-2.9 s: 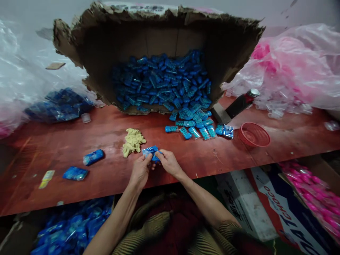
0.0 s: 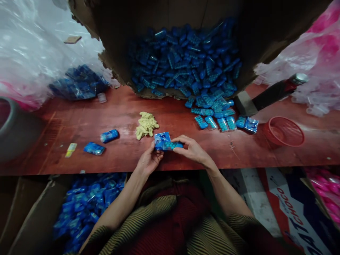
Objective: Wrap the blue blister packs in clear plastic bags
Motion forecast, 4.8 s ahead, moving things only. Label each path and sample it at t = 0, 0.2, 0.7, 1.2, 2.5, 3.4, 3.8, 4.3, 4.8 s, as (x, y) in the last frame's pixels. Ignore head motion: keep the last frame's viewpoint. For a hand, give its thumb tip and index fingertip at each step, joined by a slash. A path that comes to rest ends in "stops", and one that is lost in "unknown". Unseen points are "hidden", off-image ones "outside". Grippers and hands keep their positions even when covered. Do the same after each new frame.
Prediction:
blue blister pack: (174, 146) (174, 146) (174, 147) (174, 147) (165, 150) (169, 148) (172, 146) (170, 148) (171, 149)
left hand: (155, 142)/(157, 146) (154, 142)/(157, 145) (153, 140)/(155, 146) (153, 140)/(155, 143) (159, 142)/(162, 143) (166, 139)/(165, 141) (168, 141)/(170, 144) (166, 141)/(168, 143) (168, 145)/(170, 145)
right hand: (173, 149)/(169, 143) (173, 149)/(169, 143) (173, 150)/(170, 143) (173, 150)/(172, 142) (165, 156)/(161, 148) (168, 155)/(167, 147) (171, 151)/(172, 146) (166, 158)/(169, 143) (171, 161)/(168, 141)

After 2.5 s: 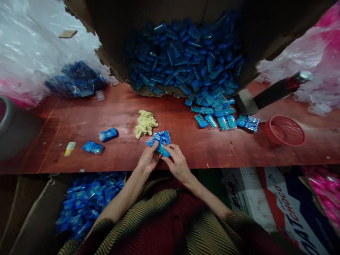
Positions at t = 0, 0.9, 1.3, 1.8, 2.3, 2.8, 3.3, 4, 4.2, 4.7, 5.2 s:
blue blister pack: (164, 150) (167, 148) (170, 146) (167, 148) stops
left hand: (159, 141)/(161, 142) (165, 138)/(165, 140) (167, 141)/(170, 144) (166, 141)/(167, 142) (167, 144)/(170, 144) (172, 148)/(174, 148) (172, 151)/(174, 150) (175, 152)/(179, 148) (175, 153)/(178, 155) (175, 153)/(179, 150) (173, 147)/(177, 151)
right hand: (164, 156)/(160, 147) (167, 155)/(166, 146) (170, 150)/(172, 145) (165, 158)/(168, 142) (170, 161)/(167, 140) (172, 160)/(168, 141) (173, 164)/(166, 140) (174, 161)/(167, 141) (174, 163)/(165, 143) (174, 159)/(167, 142) (174, 152)/(168, 141)

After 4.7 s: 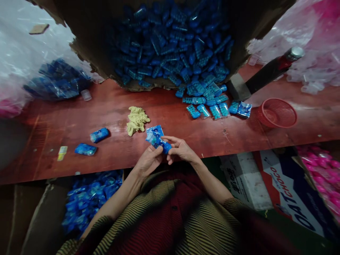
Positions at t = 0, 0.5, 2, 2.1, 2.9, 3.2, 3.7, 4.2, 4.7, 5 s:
stack of blue plastic wrappers: (155, 132) (155, 133) (154, 139) (154, 139) (152, 133) (153, 133) (156, 131) (157, 131) (159, 124) (157, 125)
blue blister pack: (163, 145) (163, 144) (88, 120) stops
left hand: (166, 147)/(170, 144) (163, 141)/(169, 145) (139, 129)/(135, 122) (139, 130)/(137, 125) (156, 138)/(156, 136) (155, 135)/(153, 134) (161, 129)/(157, 130) unknown
right hand: (166, 153)/(159, 137) (165, 146)/(160, 136) (140, 124)/(139, 125) (145, 126)/(142, 124) (157, 139)/(154, 135) (156, 134)/(154, 136) (160, 129)/(161, 135) (165, 125)/(167, 136) (192, 84)/(192, 87) (189, 96)/(189, 97)

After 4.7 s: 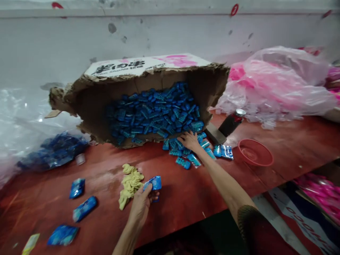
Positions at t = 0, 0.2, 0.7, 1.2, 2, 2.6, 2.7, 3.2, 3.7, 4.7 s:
stack of blue plastic wrappers: (153, 184) (151, 187) (150, 187) (149, 193) (147, 198) (150, 197) stops
blue blister pack: hidden hidden hidden hidden (176, 180) (172, 181) (169, 188) (156, 216) (157, 222) (159, 221)
bunch of blue blister packs: (189, 149) (188, 154) (192, 152) (192, 157) (194, 161) stops
left hand: (155, 185)/(152, 186) (150, 185)/(150, 186) (145, 185)/(146, 190) (143, 193)/(143, 197) (144, 206)/(146, 203) (139, 208)/(143, 215) (139, 208)/(143, 214) (140, 207)/(145, 209) stops
right hand: (178, 138)/(179, 138) (178, 148)/(178, 147) (143, 149)/(140, 140) (155, 165)/(152, 159) (147, 208)/(143, 190) (171, 185)/(169, 176) (168, 189)/(166, 177) (155, 216)/(150, 203) (155, 223)/(149, 213) (158, 220)/(151, 211)

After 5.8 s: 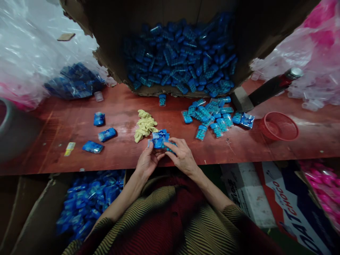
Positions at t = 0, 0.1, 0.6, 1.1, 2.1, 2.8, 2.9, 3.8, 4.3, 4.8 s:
left hand: (154, 141)/(159, 143) (154, 142)/(159, 143) (154, 141)/(159, 142) (154, 139)/(158, 140) (154, 140)/(158, 141) (156, 138)/(158, 140) (156, 139)/(158, 141) (164, 142)/(166, 141) (164, 140)/(167, 140) (168, 143)/(172, 142)
right hand: (167, 151)/(162, 143) (167, 152)/(162, 144) (167, 152)/(161, 145) (167, 152)/(161, 144) (167, 152)/(162, 144) (166, 153)/(162, 144) (165, 153)/(161, 144) (166, 148)/(167, 141) (166, 150)/(168, 135) (167, 150)/(167, 129)

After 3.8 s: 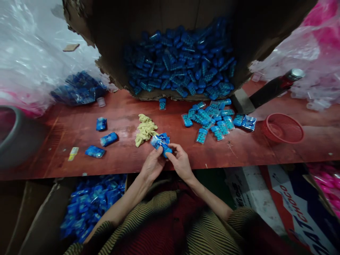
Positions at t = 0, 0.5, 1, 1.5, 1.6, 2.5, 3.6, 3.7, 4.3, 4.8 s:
blue blister pack: (166, 149) (166, 149) (168, 150) (168, 150) (168, 150) (95, 138) stops
left hand: (164, 146)/(166, 145) (164, 144)/(167, 144) (168, 147)/(172, 146) (170, 148)/(174, 148) (170, 148)/(175, 147) (149, 135)/(143, 124) (151, 151)/(148, 143) (151, 151)/(148, 143) (159, 144)/(156, 142) (158, 144)/(158, 145)
right hand: (166, 153)/(167, 145) (166, 154)/(168, 139) (167, 155)/(167, 133) (168, 157)/(169, 133) (169, 157)/(170, 134) (148, 129)/(148, 125) (164, 144)/(164, 142) (164, 144)/(163, 142) (162, 144)/(159, 142) (162, 140)/(161, 139)

